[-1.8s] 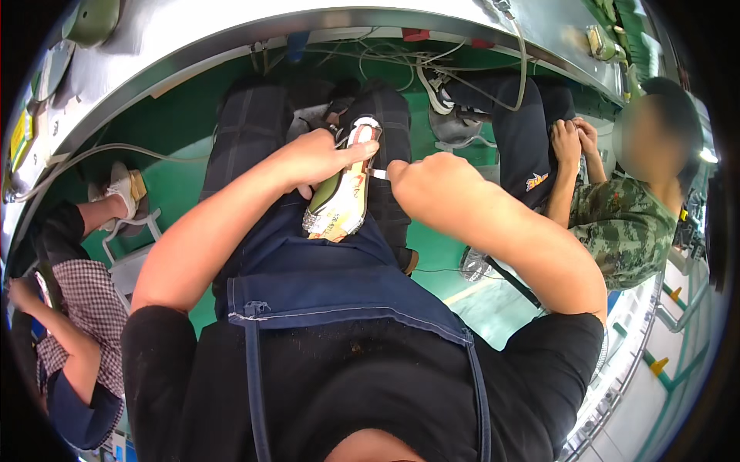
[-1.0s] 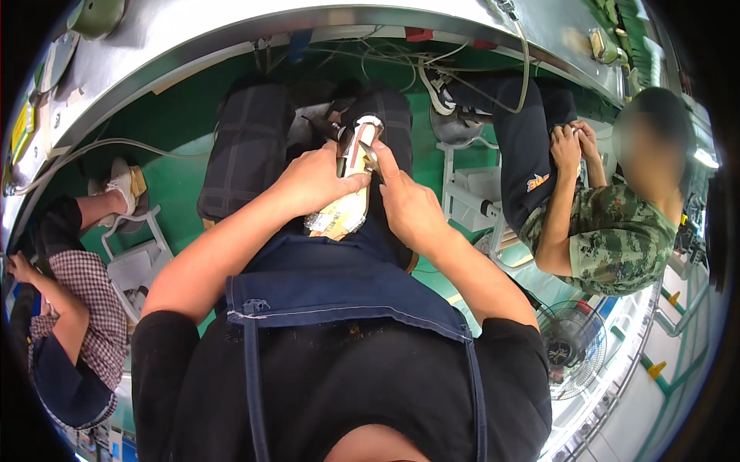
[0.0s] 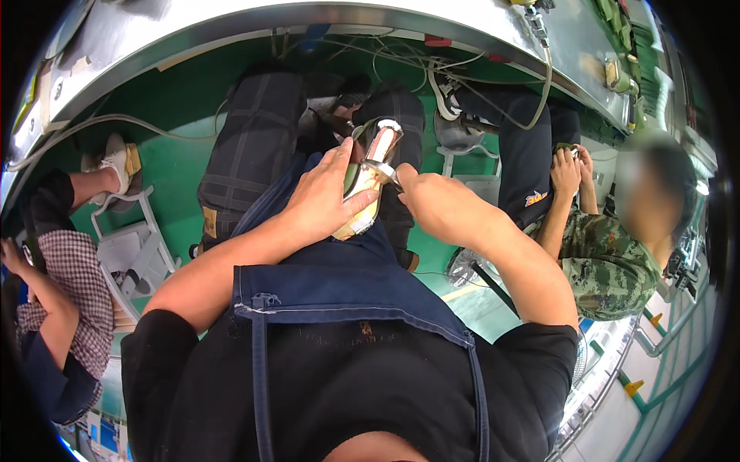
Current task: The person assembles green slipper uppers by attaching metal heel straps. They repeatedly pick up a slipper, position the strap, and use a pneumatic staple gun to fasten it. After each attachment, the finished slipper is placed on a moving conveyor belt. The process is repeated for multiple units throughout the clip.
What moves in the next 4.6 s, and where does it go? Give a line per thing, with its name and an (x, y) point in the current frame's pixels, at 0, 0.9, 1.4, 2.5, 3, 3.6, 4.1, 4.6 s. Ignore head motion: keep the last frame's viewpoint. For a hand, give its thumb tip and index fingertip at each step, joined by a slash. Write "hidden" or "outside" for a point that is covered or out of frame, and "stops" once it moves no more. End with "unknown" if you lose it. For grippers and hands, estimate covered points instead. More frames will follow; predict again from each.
green shoe last with glitter-strap sandal: (365, 180) (360, 170) (345, 178) (359, 161) (357, 164) (361, 164) (357, 123) (356, 135)
yellow and black pneumatic staple gun: hidden hidden outside (430, 168) (419, 162) outside hidden hidden
left hand: (370, 195)/(345, 141) (375, 142)/(375, 152) (355, 160)/(342, 149) (374, 141)/(360, 132) (379, 169)/(357, 139) (393, 166)/(376, 152) (368, 150)/(365, 53) (352, 149)/(353, 60)
right hand: (410, 196)/(415, 190) (413, 189)/(415, 182) (489, 9)/outside (448, 208)/(443, 188) (441, 205)/(436, 182) outside outside (347, 217)/(382, 104)

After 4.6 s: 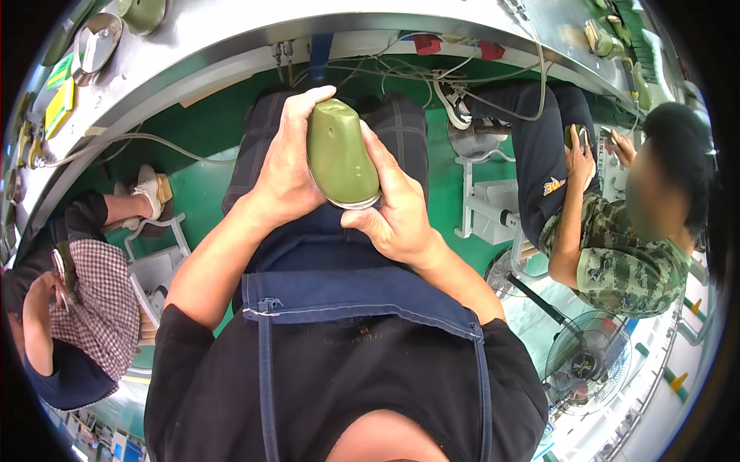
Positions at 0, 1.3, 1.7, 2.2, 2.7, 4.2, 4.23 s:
green shoe last with glitter-strap sandal: (342, 155) (329, 203) (327, 206) (347, 173) (339, 175) outside outside
green shoe last with glitter-strap sandal: (142, 14) (142, 14) (142, 14) (142, 14) (142, 14) outside outside
left hand: (349, 168)/(330, 87) (345, 215)/(323, 154) (341, 219)/(326, 158) (356, 229)/(355, 144) (344, 221)/(334, 143) unknown
right hand: (336, 229)/(361, 123) (344, 261)/(358, 242) (339, 262)/(353, 251) (359, 212)/(378, 201) (339, 220)/(368, 200) (167, 15)/(133, 3) (162, 18)/(133, 9)

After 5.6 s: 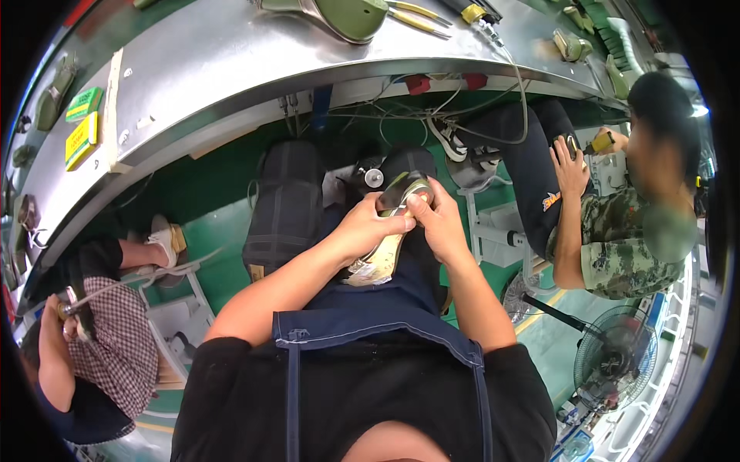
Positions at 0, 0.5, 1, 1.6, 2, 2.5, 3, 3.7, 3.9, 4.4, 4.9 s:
green shoe last with glitter-strap sandal: (386, 231) (380, 214) (377, 209) (379, 204) (381, 203) (383, 201) (381, 201) (378, 208) (379, 206) (379, 209) (375, 211)
left hand: (409, 222)/(394, 195) (388, 181)/(391, 195) (376, 159)/(376, 155) (378, 161)/(381, 150) (379, 161)/(385, 149) (383, 162)/(389, 146) (380, 158)/(388, 147) (383, 157)/(382, 155) (382, 160)/(381, 156) (380, 166)/(382, 153) (386, 215)/(374, 199)
right hand: (411, 195)/(409, 178) (380, 166)/(382, 169) (390, 163)/(387, 157) (394, 166)/(396, 155) (397, 168)/(399, 153) (395, 166)/(397, 151) (393, 159)/(394, 150) (392, 160)/(391, 157) (392, 160)/(391, 157) (390, 158)/(391, 156) (382, 187)/(378, 197)

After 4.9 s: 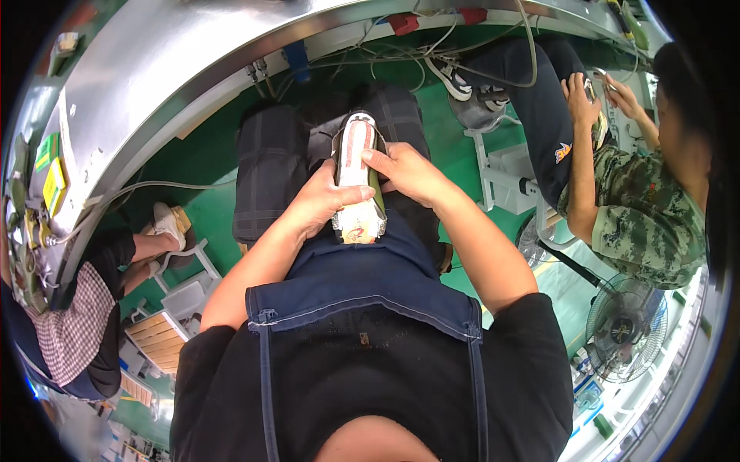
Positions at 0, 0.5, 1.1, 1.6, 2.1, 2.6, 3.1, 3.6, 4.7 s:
green shoe last with glitter-strap sandal: (358, 179) (359, 175) (362, 178) (357, 177) (358, 173) (357, 171) (358, 169) (363, 167) (390, 92)
yellow-handled lasting pliers: hidden outside (439, 5) (379, 153) (366, 150) (374, 154) (369, 156) (377, 119) (408, 143)
left hand: (369, 186)/(357, 163) (367, 185)/(353, 167) (365, 180)/(349, 160) (360, 180)/(335, 137) (362, 179)/(333, 135) (362, 180)/(336, 136) (344, 129)/(359, 128) (359, 137)/(352, 121) (378, 152)/(354, 98)
right hand: (362, 154)/(362, 161) (381, 65)/(389, 52) (412, 3)/outside (392, 161)/(389, 151) (385, 165)/(387, 148) (406, 160)/(397, 147) (402, 164)/(398, 151) (401, 142)/(373, 105) (407, 155)/(406, 146)

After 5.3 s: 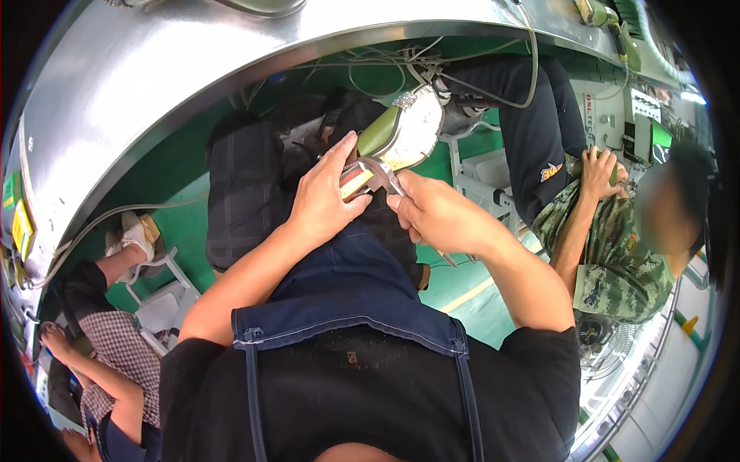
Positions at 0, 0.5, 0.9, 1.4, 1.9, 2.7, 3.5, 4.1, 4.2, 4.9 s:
yellow-handled lasting pliers: (393, 185) (386, 200) (390, 212) (418, 199) (419, 170) hidden hidden hidden hidden hidden
yellow and black pneumatic staple gun: hidden hidden hidden hidden hidden outside (435, 213) (427, 222) (434, 220) (420, 213)
left hand: (365, 198)/(353, 134) (360, 200)/(358, 139) (363, 195)/(366, 141) (364, 187)/(375, 152) (367, 187)/(382, 153) (371, 195)/(379, 160) (368, 193)/(376, 157) (369, 199)/(376, 166) (369, 201)/(374, 169) (366, 205)/(369, 179)
right hand: (394, 200)/(403, 205) (384, 214)/(394, 219) (386, 207)/(388, 222) (421, 205)/(414, 209) (424, 190)/(432, 132) outside (432, 250)/(436, 216) (420, 259)/(427, 229) (420, 258)/(426, 226) (409, 253)/(413, 227)

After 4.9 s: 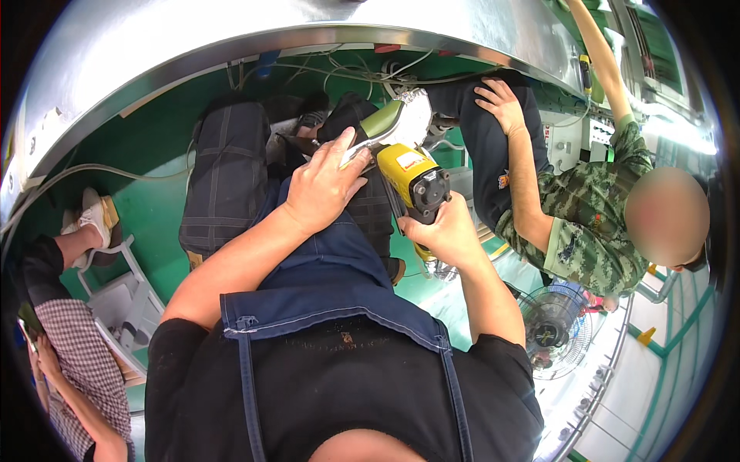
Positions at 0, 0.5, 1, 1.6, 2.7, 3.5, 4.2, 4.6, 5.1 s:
green shoe last with glitter-strap sandal: (387, 127) (381, 143) (357, 180) (335, 133) (364, 163) (339, 189) (313, 237) (263, 314) (121, 39)
yellow and black pneumatic staple gun: (414, 185) (500, 112) (510, 70) (518, 15) stops
left hand: (356, 182)/(367, 154) (351, 170)/(348, 122) (368, 164)/(352, 151) (358, 174)/(322, 80) (370, 182)/(375, 87) (336, 244)/(324, 143) (336, 288)/(303, 181) (281, 289)/(259, 257) unknown
right hand: (402, 222)/(405, 200) (476, 129)/(487, 107) outside (409, 144)/(417, 114) (371, 225)/(401, 223) (334, 242)/(331, 126) (310, 266)/(311, 195) (266, 283)/(242, 326) (187, 16)/outside

